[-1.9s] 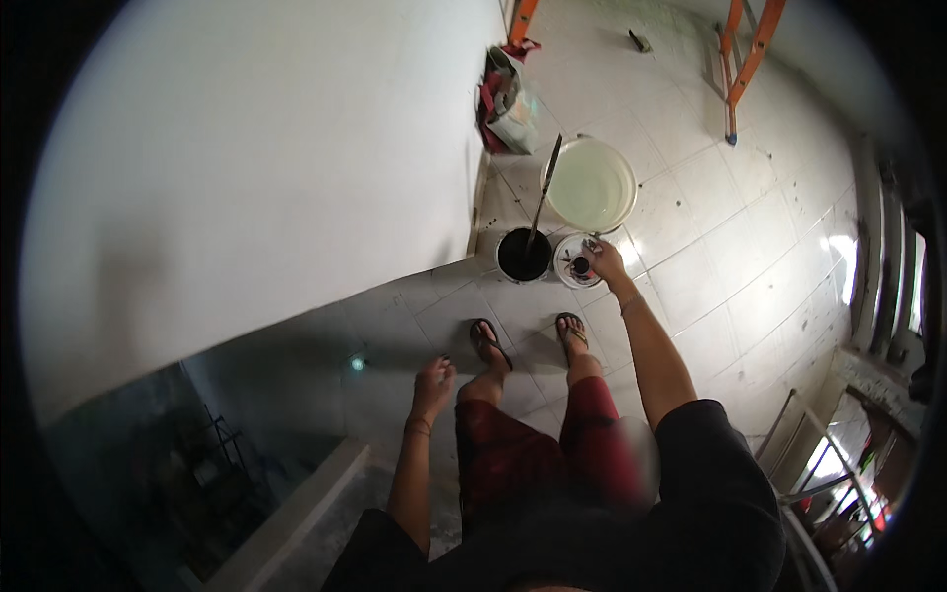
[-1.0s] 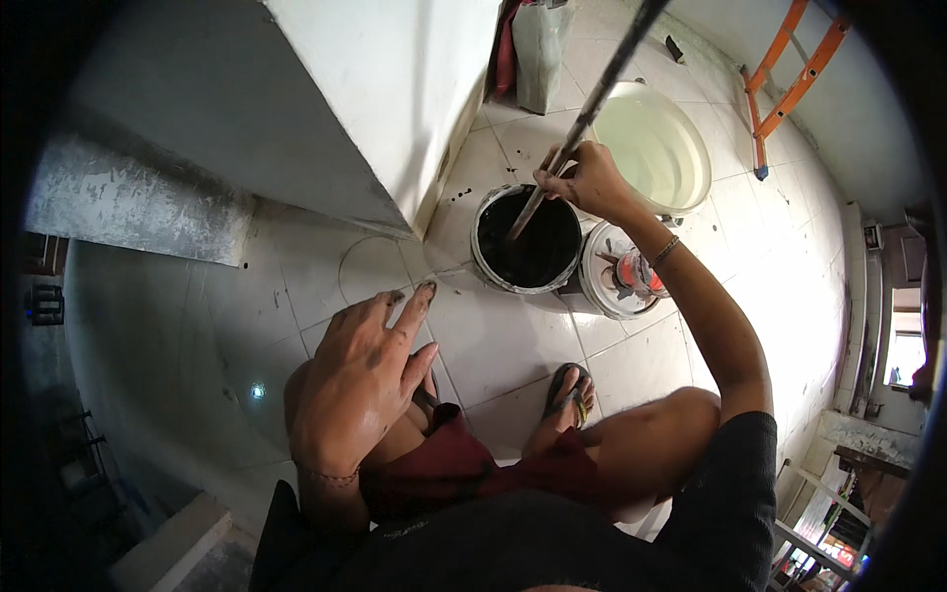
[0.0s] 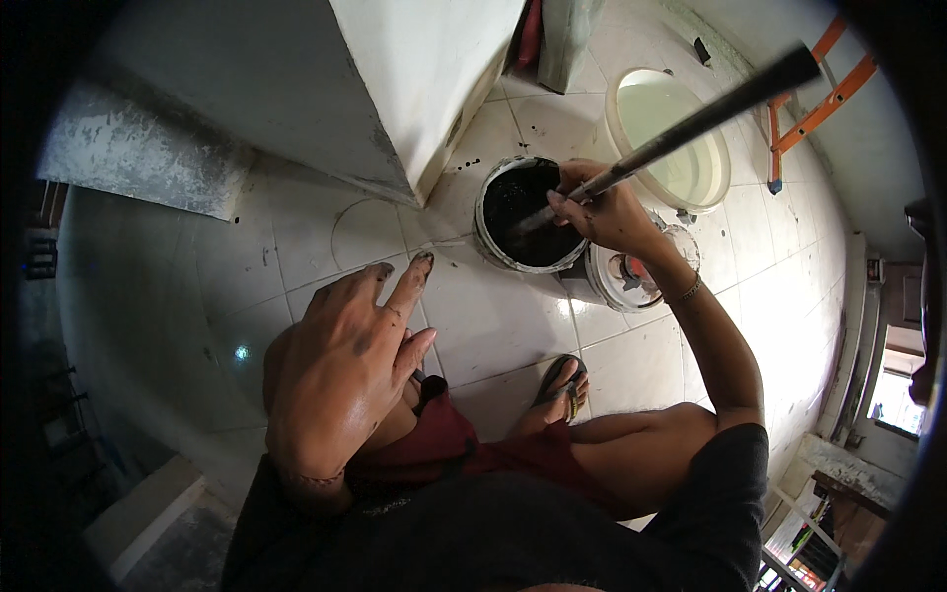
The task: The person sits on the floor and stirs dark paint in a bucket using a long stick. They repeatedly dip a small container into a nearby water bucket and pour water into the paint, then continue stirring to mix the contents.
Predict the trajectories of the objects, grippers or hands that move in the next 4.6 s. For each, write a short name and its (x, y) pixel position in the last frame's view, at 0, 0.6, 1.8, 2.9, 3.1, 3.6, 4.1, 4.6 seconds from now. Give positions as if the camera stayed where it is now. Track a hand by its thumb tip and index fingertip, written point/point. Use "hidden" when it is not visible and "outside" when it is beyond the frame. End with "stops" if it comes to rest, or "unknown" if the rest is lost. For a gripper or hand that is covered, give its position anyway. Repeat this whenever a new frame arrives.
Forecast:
long metal stirring stick: (624, 169) (642, 198) (625, 170) (642, 208) (629, 177) (631, 175) (644, 176) (608, 145)
left hand: (426, 334)/(419, 258) (428, 336)/(419, 263) (441, 329)/(435, 255) (448, 336)/(441, 262) (450, 335)/(446, 259) (453, 330)/(447, 258) (452, 323)/(451, 258) (541, 152)/(539, 132)
right hand: (555, 194)/(571, 200) (566, 191)/(586, 194) (557, 215)/(577, 220) (566, 200)/(591, 206) (556, 204)/(582, 214) (561, 197)/(579, 204) (571, 186)/(584, 189) (557, 181)/(583, 184)

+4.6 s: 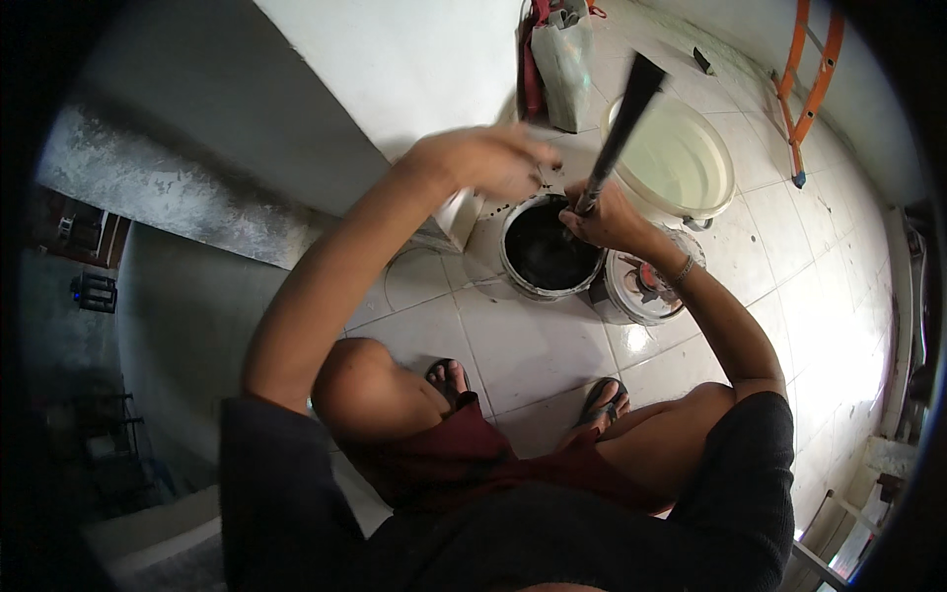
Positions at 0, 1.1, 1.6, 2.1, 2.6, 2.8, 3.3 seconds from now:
long metal stirring stick: (602, 170) (598, 180) (615, 187) (617, 185) (602, 185) stops
left hand: (532, 186)/(535, 170) (524, 195)/(522, 201) (525, 200)/(521, 202) (518, 204)/(516, 205) (526, 195)/(522, 198) stops
right hand: (559, 210)/(582, 208) (550, 222)/(576, 227) (558, 218)/(577, 224) (562, 208)/(578, 215) (564, 212)/(584, 213) (549, 224)/(566, 232) (543, 218)/(559, 227)

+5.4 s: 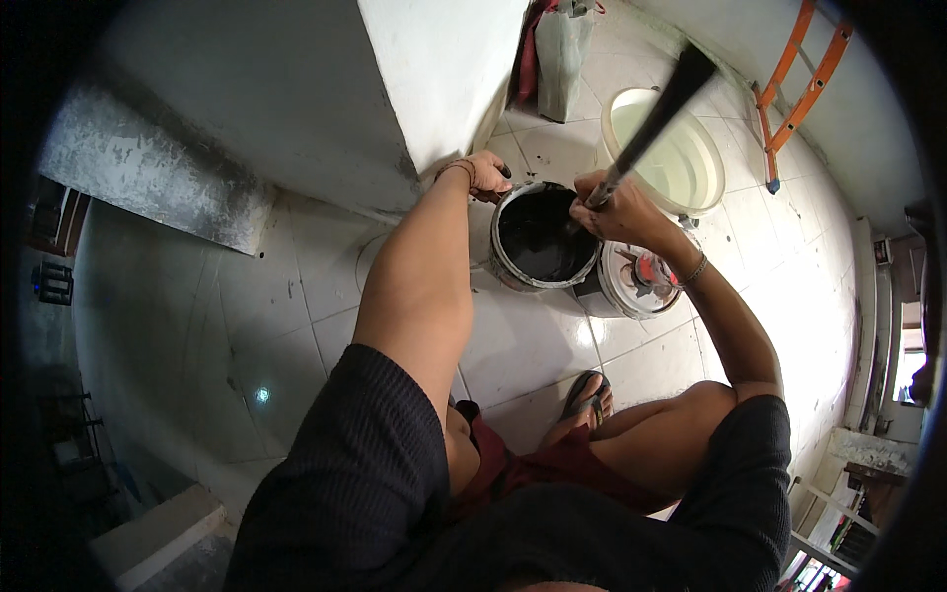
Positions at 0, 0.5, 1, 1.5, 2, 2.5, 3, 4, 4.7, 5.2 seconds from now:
long metal stirring stick: (613, 178) (599, 165) (585, 155) (588, 161) (613, 179) (624, 191) (614, 185) (622, 196) (603, 179) (603, 169)
right hand: (565, 198)/(593, 204) (565, 220)/(573, 216) (554, 219)/(566, 223) (553, 224)/(563, 223) (557, 220)/(578, 227) (566, 218)/(585, 231) (562, 224)/(580, 234) (562, 201)/(582, 212) (555, 214)/(570, 223) (553, 206)/(567, 219)

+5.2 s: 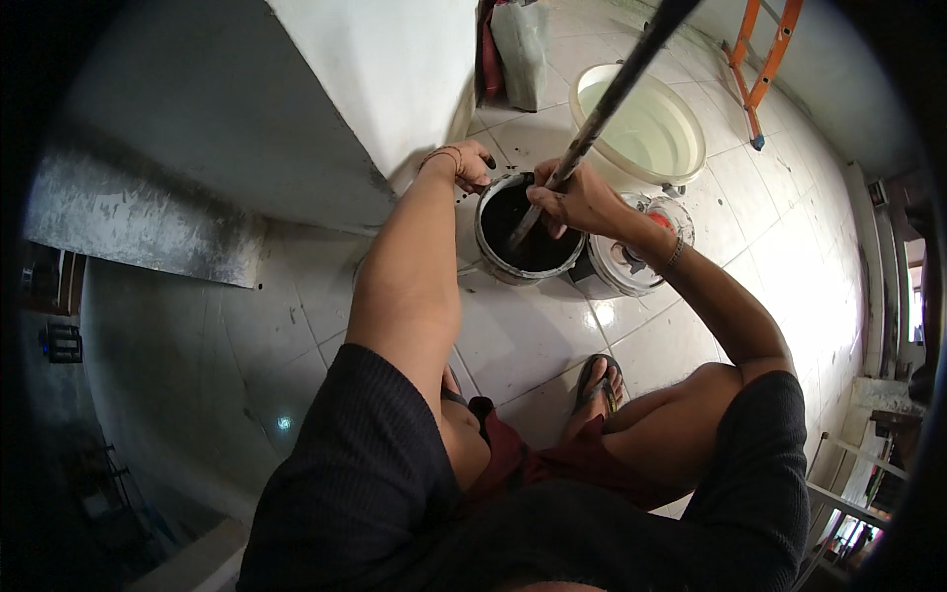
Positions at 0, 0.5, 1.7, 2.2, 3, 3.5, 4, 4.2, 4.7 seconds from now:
long metal stirring stick: (574, 151) (582, 153) (570, 153) (579, 154) (572, 150) (574, 156) (608, 147) (626, 132) (645, 115)
right hand: (530, 196)/(546, 206) (528, 194)/(540, 201) (538, 207)/(555, 213) (534, 196)/(547, 207) (537, 197)/(552, 206) (531, 199)/(553, 212) (554, 180)/(572, 195) (594, 131)/(608, 151) (627, 87)/(654, 117)

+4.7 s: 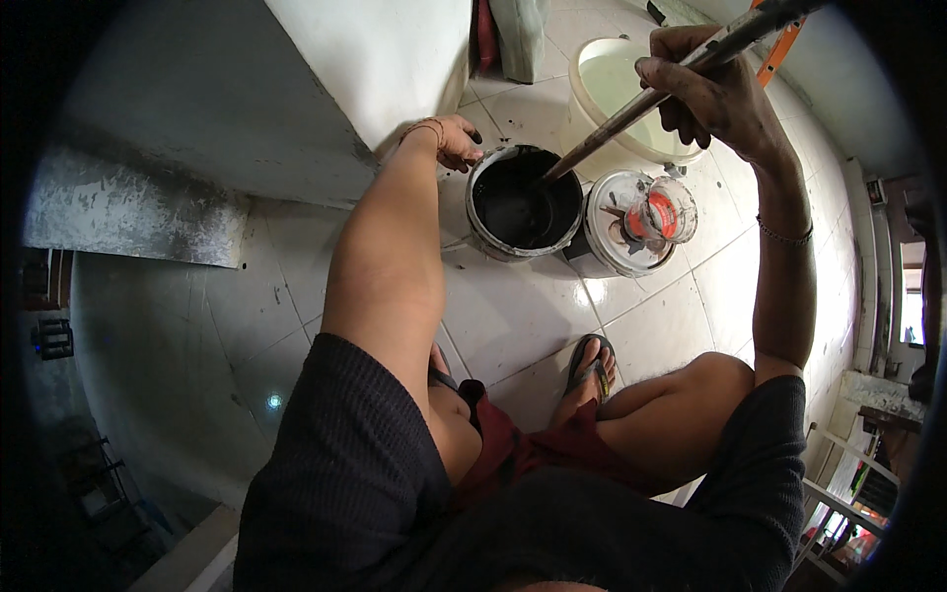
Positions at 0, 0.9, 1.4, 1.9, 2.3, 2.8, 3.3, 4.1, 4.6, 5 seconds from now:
long metal stirring stick: (658, 89) (634, 99) (635, 101) (632, 104) (638, 104) (669, 104) (668, 112) (636, 78) (589, 76) (557, 45)
left hand: (482, 158)/(477, 148) (482, 157)/(477, 141) (483, 156)/(475, 137) (482, 157)/(475, 135) (483, 156)/(475, 135) (484, 154)/(481, 143) (485, 155)/(480, 140) (548, 93)/(588, 69) (586, 97)/(599, 67) (565, 93)/(566, 64)
right hand: (641, 58)/(667, 93) (589, 112)/(610, 129) (588, 113)/(616, 132) (585, 107)/(621, 133) (593, 101)/(621, 126) (635, 93)/(657, 118) (635, 102)/(655, 125) (598, 78)/(623, 99) (668, 188)/(664, 93) (653, 234)/(642, 158)

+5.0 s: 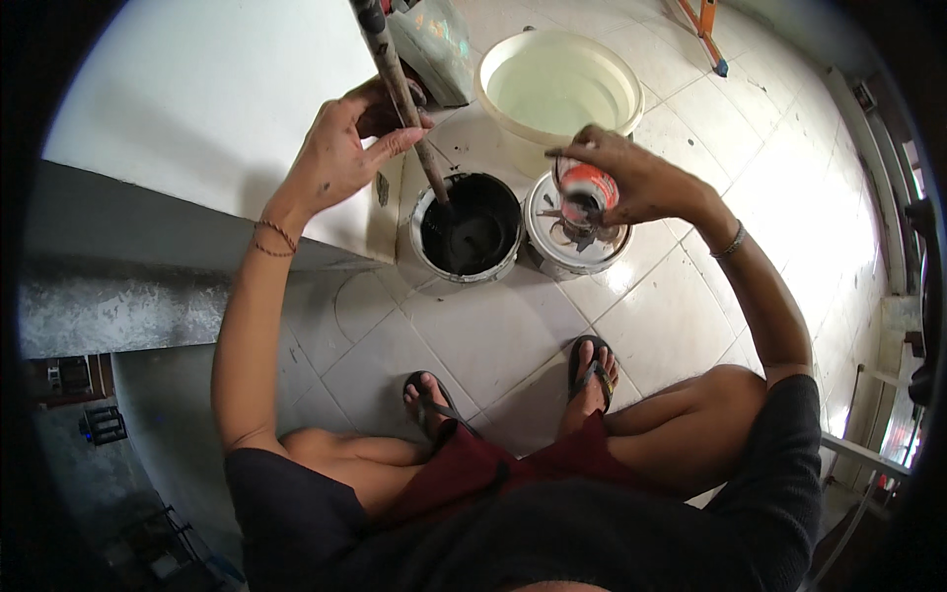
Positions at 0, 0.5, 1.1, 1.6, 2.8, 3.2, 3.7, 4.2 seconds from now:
long metal stirring stick: (400, 92) (362, 110) (351, 134) (362, 139) (368, 146) (373, 147) (369, 146) (363, 146)
small clear plastic cup with red label: (586, 188) (548, 93) (543, 110) (552, 79) (467, 144) (457, 143) (448, 142) (470, 126)
left hand: (422, 133)/(420, 103) (400, 143)/(391, 113) (384, 152)/(375, 130) (386, 159)/(374, 137) (393, 165)/(376, 142) (396, 166)/(380, 140) (394, 166)/(378, 143) (387, 164)/(372, 146)
right hand: (589, 227)/(554, 152) (568, 113)/(531, 68) (561, 130)/(528, 92) (556, 99)/(545, 39) (501, 162)/(433, 104) (489, 156)/(422, 104) (481, 150)/(410, 109) (493, 155)/(454, 67)

